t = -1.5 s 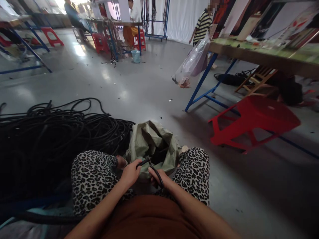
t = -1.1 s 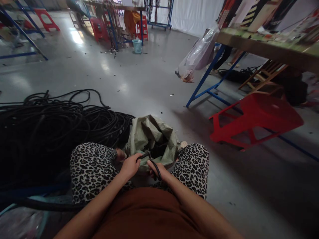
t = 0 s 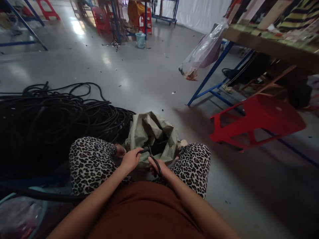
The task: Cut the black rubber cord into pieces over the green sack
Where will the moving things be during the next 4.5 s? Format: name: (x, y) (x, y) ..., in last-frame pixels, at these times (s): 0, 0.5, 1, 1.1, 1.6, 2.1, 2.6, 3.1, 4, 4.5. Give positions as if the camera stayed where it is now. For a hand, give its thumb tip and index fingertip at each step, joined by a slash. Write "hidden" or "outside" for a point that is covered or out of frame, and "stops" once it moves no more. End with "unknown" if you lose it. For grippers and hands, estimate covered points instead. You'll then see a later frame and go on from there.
right hand: (149, 158)/(150, 167) (150, 158)/(151, 167) (150, 159)/(153, 169) (150, 159)/(153, 170) (149, 161)/(154, 171) (149, 161)/(155, 170) (148, 160)/(150, 169) stops

